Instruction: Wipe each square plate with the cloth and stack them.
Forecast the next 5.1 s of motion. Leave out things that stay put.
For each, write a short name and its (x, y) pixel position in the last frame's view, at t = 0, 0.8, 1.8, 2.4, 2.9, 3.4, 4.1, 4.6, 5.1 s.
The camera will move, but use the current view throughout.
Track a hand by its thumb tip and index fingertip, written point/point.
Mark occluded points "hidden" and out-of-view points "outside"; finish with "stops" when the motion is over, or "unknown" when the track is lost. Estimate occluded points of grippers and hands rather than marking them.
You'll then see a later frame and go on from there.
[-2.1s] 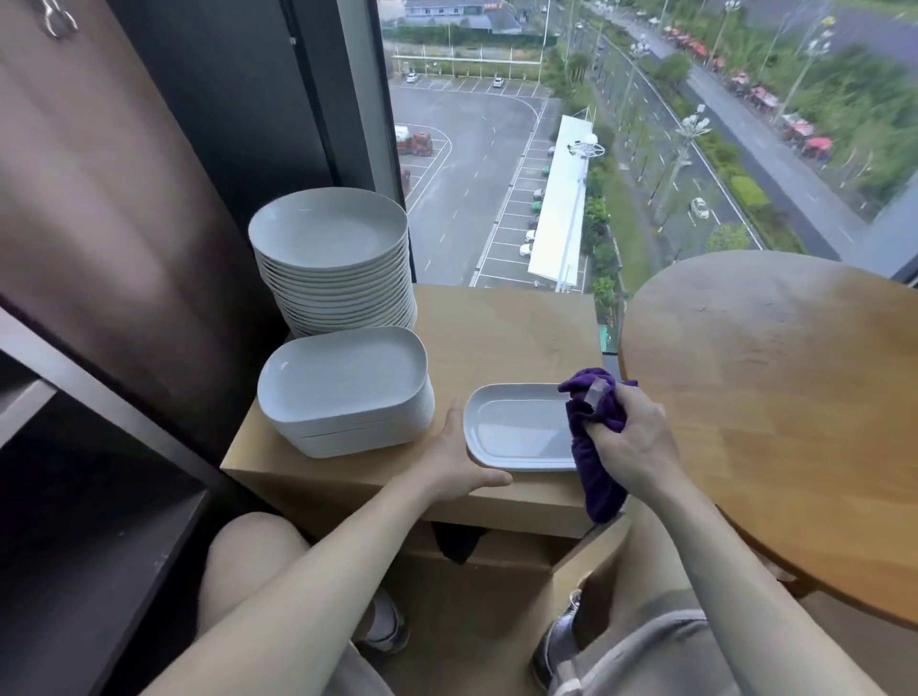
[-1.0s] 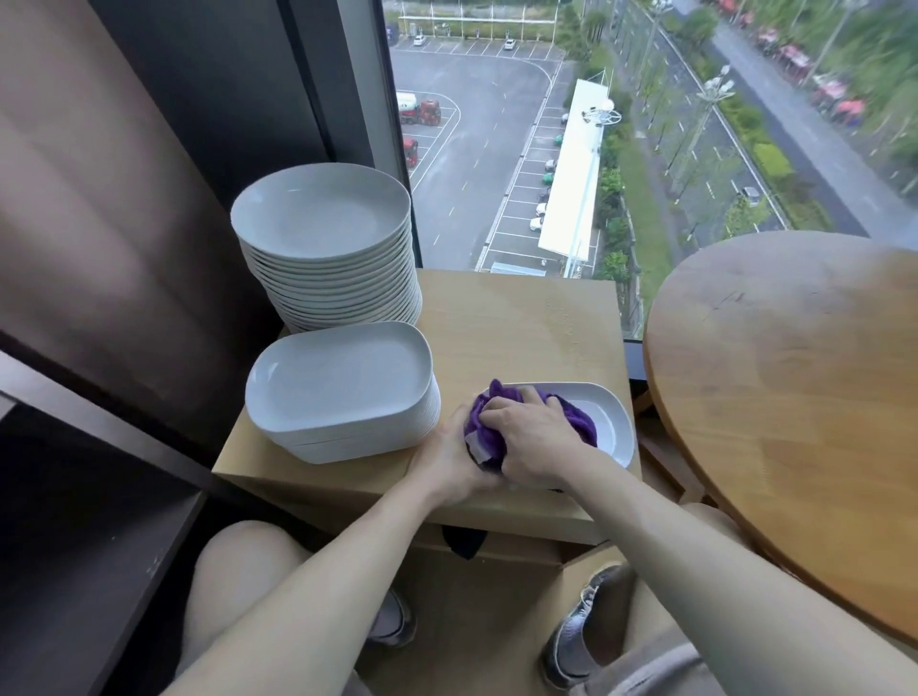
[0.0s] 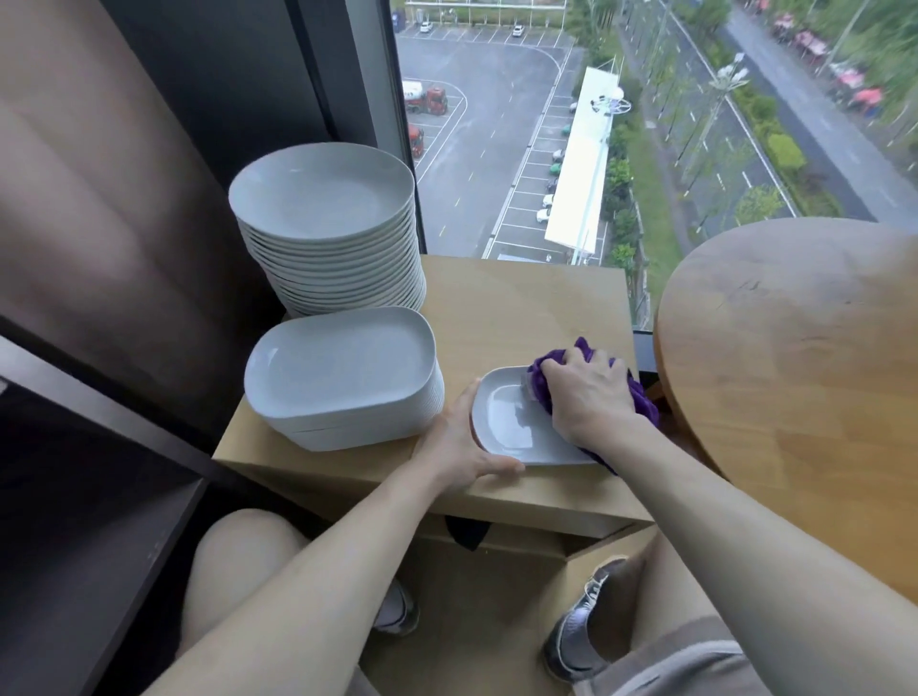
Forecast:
purple cloth: (588, 387) (594, 419) (510, 430) (598, 405) (515, 396) (590, 414) (519, 394) (566, 413) (598, 423)
left hand: (528, 474)/(495, 383) (528, 475)/(493, 381) (522, 464)/(495, 384) (528, 471)/(494, 383) (517, 463)/(494, 393) (521, 469)/(498, 385) (519, 463)/(497, 392) (523, 467)/(499, 382) (529, 458)/(486, 361)
right hand: (565, 395)/(553, 376) (591, 434)/(579, 418) (514, 439)/(504, 431) (596, 396)/(592, 393) (491, 422)/(482, 391) (589, 413)/(576, 401) (492, 427)/(485, 394) (553, 414)/(544, 385) (584, 417)/(590, 415)

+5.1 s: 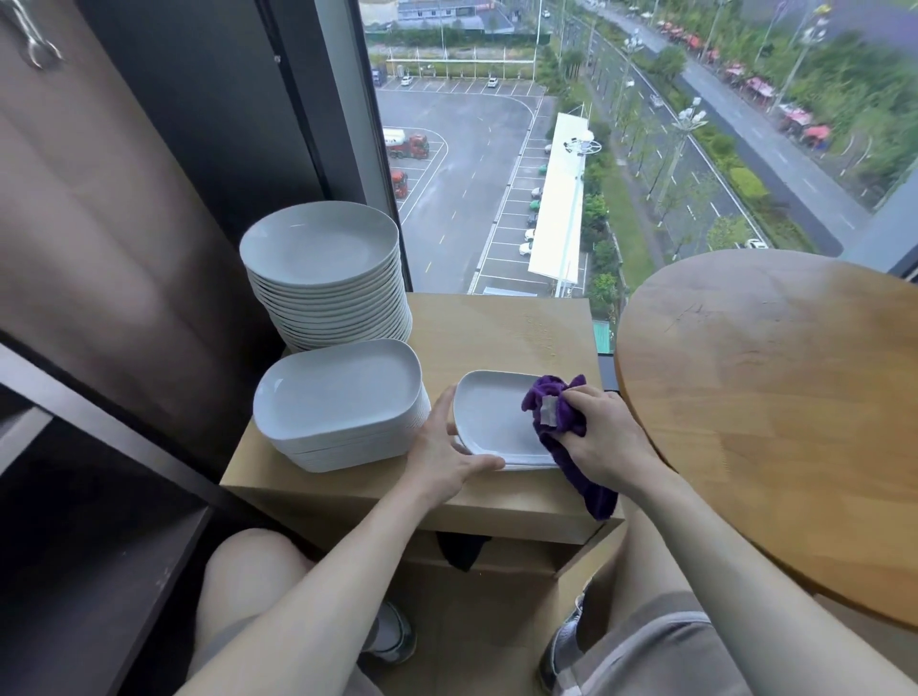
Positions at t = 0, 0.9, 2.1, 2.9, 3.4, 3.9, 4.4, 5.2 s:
purple cloth: (565, 432) (572, 464) (534, 478) (566, 470) (557, 436) (535, 420) (498, 416) (572, 414)
white rounded square plate: (522, 415) (457, 369) (339, 379) stops
left hand: (508, 466)/(467, 383) (414, 420)/(386, 340) (278, 418)/(268, 373) (436, 479)/(440, 440) (507, 474)/(444, 402) (509, 466)/(450, 396) stops
right hand: (553, 428)/(557, 426) (561, 444)/(566, 441) (525, 463)/(525, 457) (556, 444)/(559, 434) (544, 430)/(554, 398) (528, 422)/(526, 393) (479, 436)/(469, 424) (564, 432)/(556, 414)

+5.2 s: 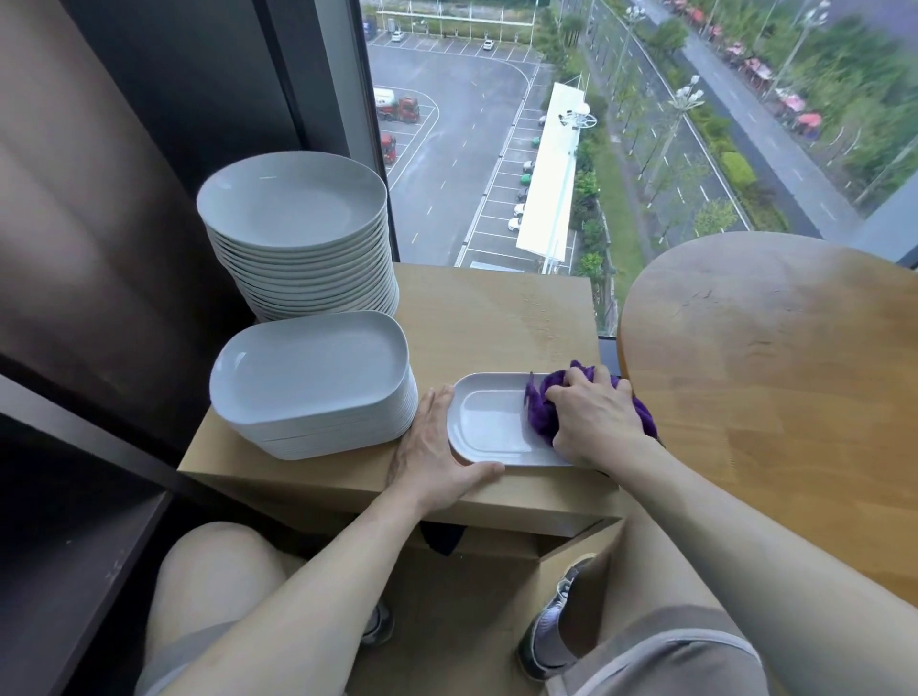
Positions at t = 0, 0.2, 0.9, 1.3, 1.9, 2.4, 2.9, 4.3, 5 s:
purple cloth: (571, 405) (555, 392) (492, 420) (574, 412) (492, 394) (540, 419) (556, 392) (563, 394) (505, 414)
right hand: (562, 424)/(554, 404) (541, 407)/(537, 387) (488, 446)/(472, 438) (572, 420)/(561, 402) (457, 410)/(461, 388) (535, 438)/(510, 413) (540, 398)/(534, 379) (529, 408)/(535, 380) (493, 448)/(474, 433)

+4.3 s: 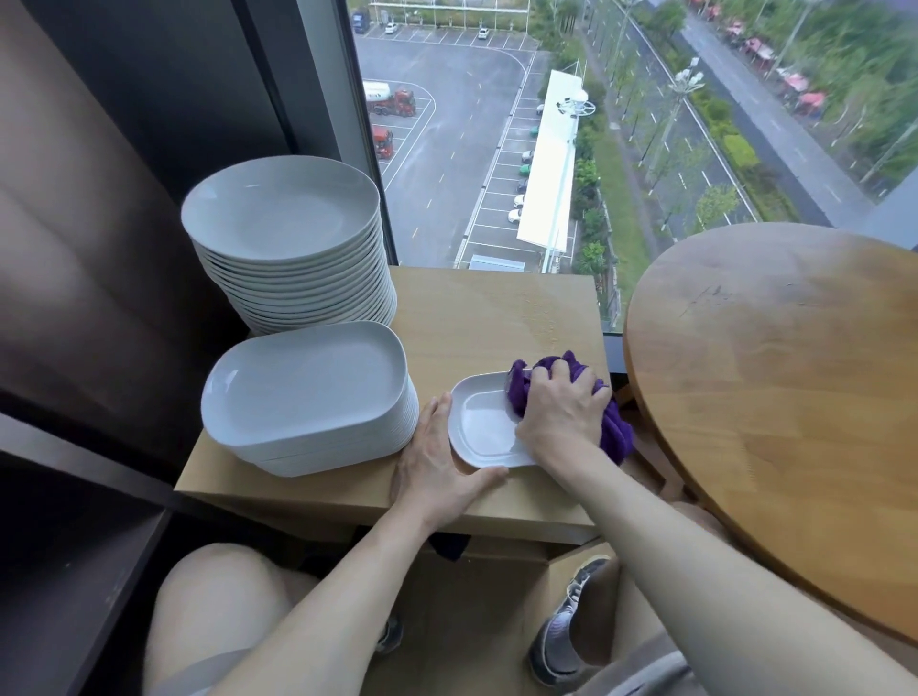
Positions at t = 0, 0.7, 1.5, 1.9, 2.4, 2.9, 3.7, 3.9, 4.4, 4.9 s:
purple cloth: (568, 400) (509, 423) (571, 419) (561, 435) (543, 429) (518, 442) (526, 454) (527, 458) (561, 402) (561, 412)
white rounded square plate: (526, 419) (529, 417) (530, 425) (522, 437) (382, 386) (282, 384) (306, 377) stops
left hand: (510, 463)/(442, 389) (504, 461)/(442, 388) (516, 479)/(463, 389) (463, 472)/(456, 384) (320, 445)/(304, 353) (218, 445)/(225, 374) (239, 436)/(235, 376) (236, 423)/(184, 363) (479, 488)/(500, 453) (502, 453)/(473, 384)
right hand: (533, 416)/(539, 386) (497, 459)/(477, 443) (575, 452)/(564, 422) (563, 480)/(555, 439) (548, 470)/(535, 425) (523, 476)/(509, 433) (530, 482)/(517, 444) (531, 484)/(516, 447) (567, 441)/(529, 413) (524, 447)/(551, 384)

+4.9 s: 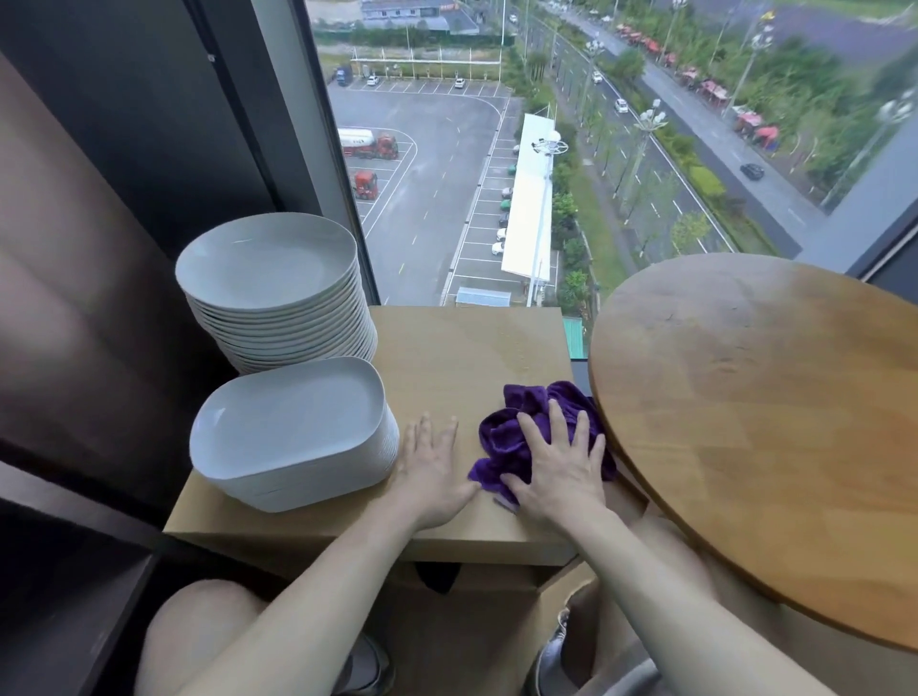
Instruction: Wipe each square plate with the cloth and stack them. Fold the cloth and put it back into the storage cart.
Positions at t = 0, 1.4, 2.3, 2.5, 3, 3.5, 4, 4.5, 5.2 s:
purple cloth: (534, 435) (505, 350) (478, 536) (444, 539) (440, 500) (434, 443) (461, 444) (426, 474) (414, 455)
left hand: (480, 476)/(451, 412) (478, 488)/(458, 414) (476, 533)/(446, 502) (429, 505)/(433, 474) (443, 458)/(424, 436) (379, 377)/(398, 374) (288, 282)/(303, 279) (308, 247)/(317, 220) (407, 280)/(429, 269)
right hand: (501, 470)/(523, 409) (473, 381)/(486, 350) (467, 511)/(478, 514) (467, 511)/(462, 505) (447, 479)/(448, 466) (479, 404)/(460, 415) (555, 292)/(541, 300) (507, 386)/(496, 375) (445, 380)/(402, 357)

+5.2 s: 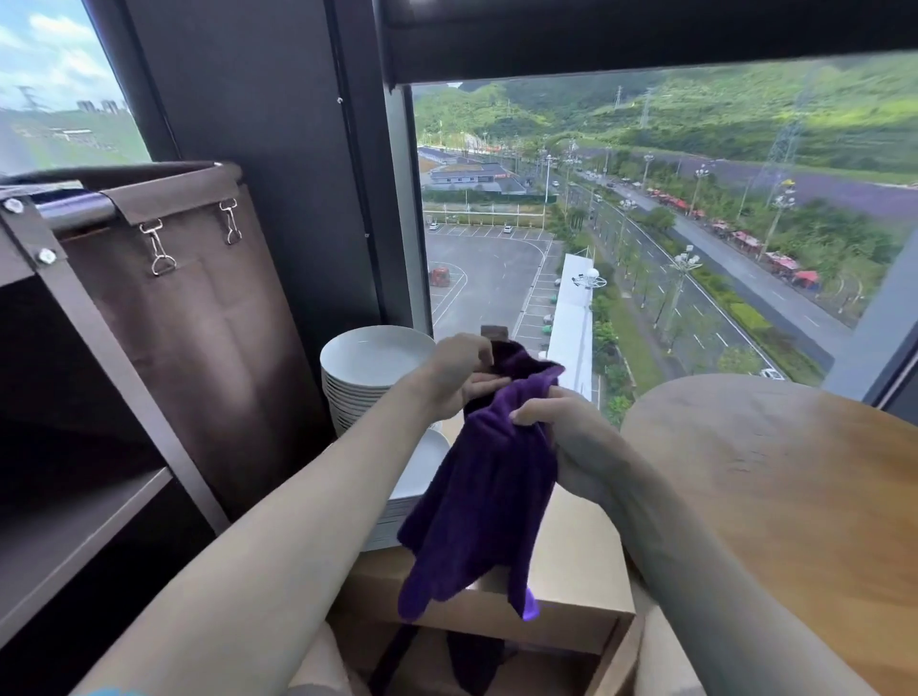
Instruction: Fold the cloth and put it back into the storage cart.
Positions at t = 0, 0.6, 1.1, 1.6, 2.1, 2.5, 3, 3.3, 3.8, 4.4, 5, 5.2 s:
purple cloth: (485, 481) (513, 489) (523, 476) (513, 452) (501, 465) (497, 447) (493, 432) (485, 426) (485, 374) (512, 352) (510, 400) (517, 408)
left hand: (486, 367)/(500, 362) (446, 485)/(444, 513) (490, 462)/(505, 493) (419, 353)/(430, 359) (390, 407)/(425, 341) (384, 322)/(391, 314) (341, 316)/(360, 315) (350, 311)/(362, 306) (347, 265)/(351, 273) (363, 243)/(369, 232) (387, 257)/(394, 259) (457, 262)/(462, 265)
right hand: (511, 426)/(486, 408) (544, 411)/(562, 387) (552, 383)/(550, 356) (594, 375)/(603, 354) (607, 345)/(608, 319) (631, 355)/(616, 349) (596, 321)/(598, 321) (621, 345)/(603, 323) (639, 279)/(627, 269) (686, 256)/(688, 249) (628, 267)/(630, 269) (550, 262)/(553, 271)

